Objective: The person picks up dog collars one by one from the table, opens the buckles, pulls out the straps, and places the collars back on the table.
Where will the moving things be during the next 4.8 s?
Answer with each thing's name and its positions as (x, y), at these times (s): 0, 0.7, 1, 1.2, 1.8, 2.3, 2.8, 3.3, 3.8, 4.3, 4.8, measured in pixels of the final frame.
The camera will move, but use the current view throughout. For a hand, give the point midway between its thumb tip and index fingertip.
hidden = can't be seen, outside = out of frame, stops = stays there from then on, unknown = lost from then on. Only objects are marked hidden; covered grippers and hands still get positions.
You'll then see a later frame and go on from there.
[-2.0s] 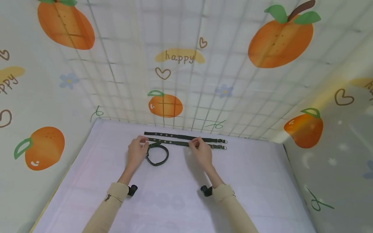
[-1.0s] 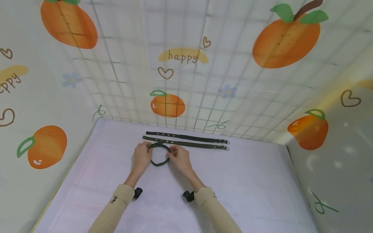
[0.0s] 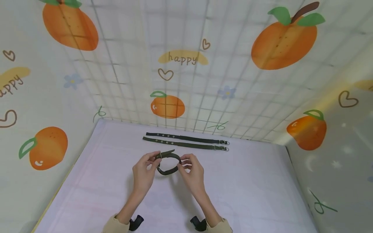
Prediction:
dark green dog collar: (168, 163) (178, 168) (180, 173) (181, 175) (183, 178) (185, 178) (185, 177) (184, 176) (183, 178) (180, 174) (182, 177)
left hand: (174, 154) (186, 163) (191, 167) (192, 169) (192, 172) (189, 169) (193, 173) (188, 166) (194, 171) (194, 168) (197, 176)
right hand: (192, 159) (203, 161) (195, 165) (193, 169) (193, 172) (196, 171) (195, 173) (197, 171) (198, 171) (202, 167) (197, 174)

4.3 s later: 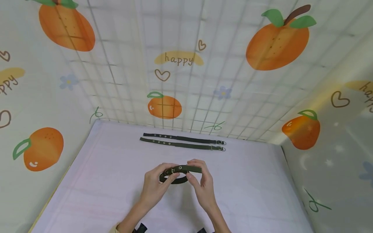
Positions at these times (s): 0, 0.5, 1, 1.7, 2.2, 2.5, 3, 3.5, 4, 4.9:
dark green dog collar: (177, 173) (178, 177) (177, 178) (176, 179) (176, 180) (177, 180) (177, 181) (180, 180) (180, 180) (179, 183)
left hand: (191, 168) (194, 175) (195, 173) (191, 170) (192, 172) (193, 173) (194, 175) (185, 175) (184, 176) (189, 175)
right hand: (199, 167) (193, 174) (195, 171) (191, 174) (191, 175) (194, 174) (192, 176) (198, 174) (207, 172) (201, 176)

